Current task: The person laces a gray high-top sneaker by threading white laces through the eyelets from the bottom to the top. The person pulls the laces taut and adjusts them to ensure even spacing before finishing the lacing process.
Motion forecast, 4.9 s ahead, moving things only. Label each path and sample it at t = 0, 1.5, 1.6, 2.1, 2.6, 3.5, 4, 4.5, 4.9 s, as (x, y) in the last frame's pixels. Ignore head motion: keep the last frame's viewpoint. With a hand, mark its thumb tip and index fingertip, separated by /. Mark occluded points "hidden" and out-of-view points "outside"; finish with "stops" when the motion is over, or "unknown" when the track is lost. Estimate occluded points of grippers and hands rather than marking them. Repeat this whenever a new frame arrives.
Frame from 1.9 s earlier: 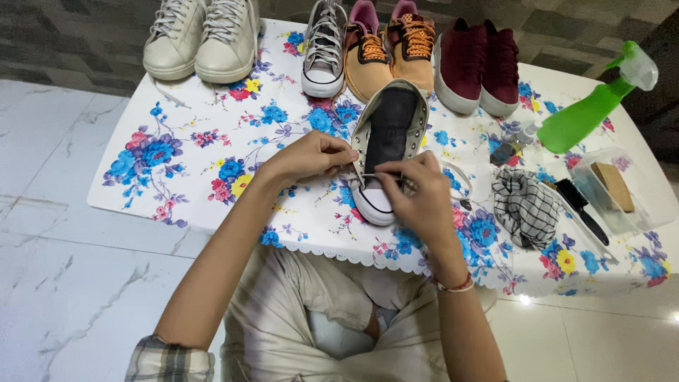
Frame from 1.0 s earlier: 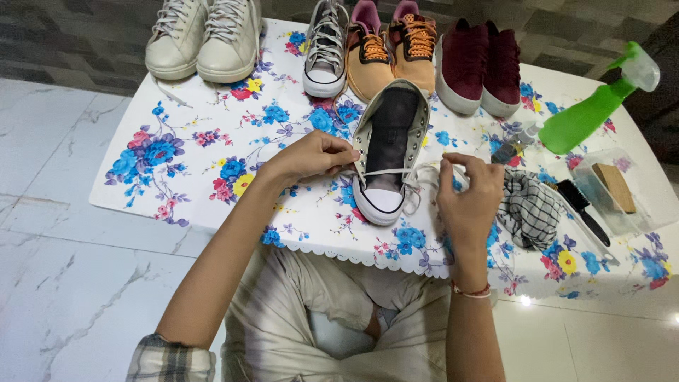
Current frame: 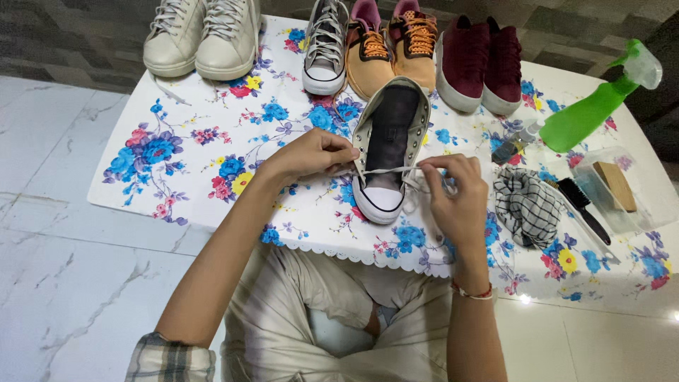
left hand: (352, 155)/(357, 165) (353, 154)/(358, 166) (352, 153)/(356, 166) (352, 155)/(356, 165) (352, 154)/(356, 166) (358, 154)/(348, 161) (420, 166)/(407, 175) (405, 165)/(405, 173) (405, 162)/(404, 168)
right hand: (422, 164)/(419, 166) (425, 164)/(423, 168) (436, 164)/(434, 169) (466, 159)/(463, 164) (439, 162)/(437, 164) (419, 177)/(418, 173) (404, 194)/(408, 180) (417, 179)/(417, 171) (460, 160)/(456, 159)

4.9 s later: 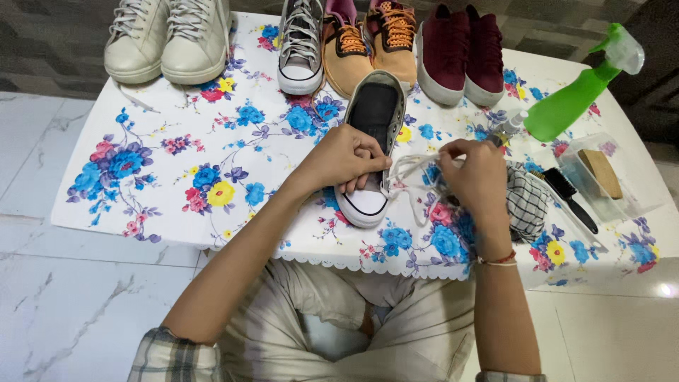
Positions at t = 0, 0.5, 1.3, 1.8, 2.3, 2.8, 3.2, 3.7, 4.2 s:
right hand: (444, 155)/(440, 154) (393, 183)/(391, 167) (421, 155)/(421, 153) (393, 184)/(390, 168) (421, 160)/(422, 152) (442, 141)/(445, 131) (395, 182)/(390, 171) (421, 148)/(424, 144) (437, 140)/(440, 129)

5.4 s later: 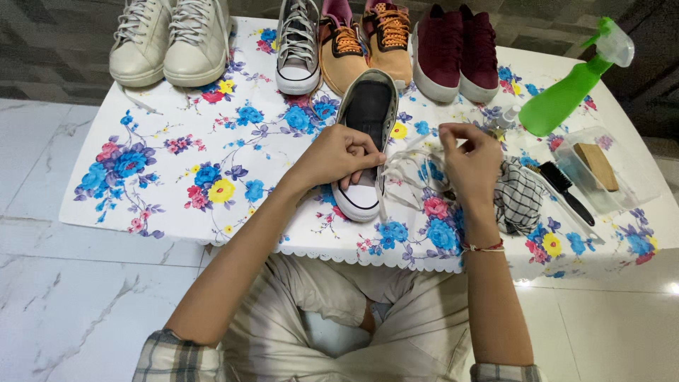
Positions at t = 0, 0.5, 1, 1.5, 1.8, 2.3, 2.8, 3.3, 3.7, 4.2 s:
gray high-top sneaker: (365, 145) (366, 146) (366, 146) (366, 145) (366, 145) (347, 134) (349, 133) (352, 135) stops
white shoelace: (412, 171) (405, 183) (406, 172) (408, 169) (406, 169) (405, 176) (398, 176) (399, 195) (436, 124) (414, 164)
left hand: (379, 160)/(379, 164) (381, 161)/(382, 165) (379, 161)/(380, 164) (379, 162)/(379, 164) (379, 160)/(380, 164) (364, 142)/(359, 142) (361, 144)/(356, 145) (365, 148)/(358, 151) (367, 150)/(358, 151) (373, 152)/(360, 154)
right hand: (442, 132)/(440, 128) (391, 175)/(389, 168) (423, 135)/(420, 138) (438, 135)/(434, 135) (414, 142)/(412, 134) (413, 128)/(421, 125) (373, 196)/(386, 145) (401, 183)/(390, 170) (452, 108)/(451, 97) (421, 183)/(415, 166)

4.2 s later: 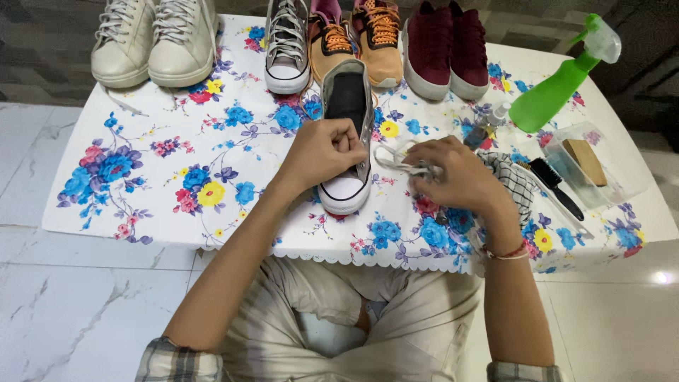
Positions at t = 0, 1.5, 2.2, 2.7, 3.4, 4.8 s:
white shoelace: (406, 162) (416, 166) (406, 160) (405, 121) (410, 116) hidden
left hand: (365, 152)/(352, 154) (369, 157)/(359, 161) (370, 157)/(359, 162) (369, 159)/(359, 163) (369, 154)/(366, 152) (352, 126)/(333, 119)
right hand: (414, 182)/(407, 165) (426, 178)/(404, 161) (414, 164)/(407, 153) (413, 114)/(407, 108) (398, 107)/(408, 87) (374, 116)/(372, 119)

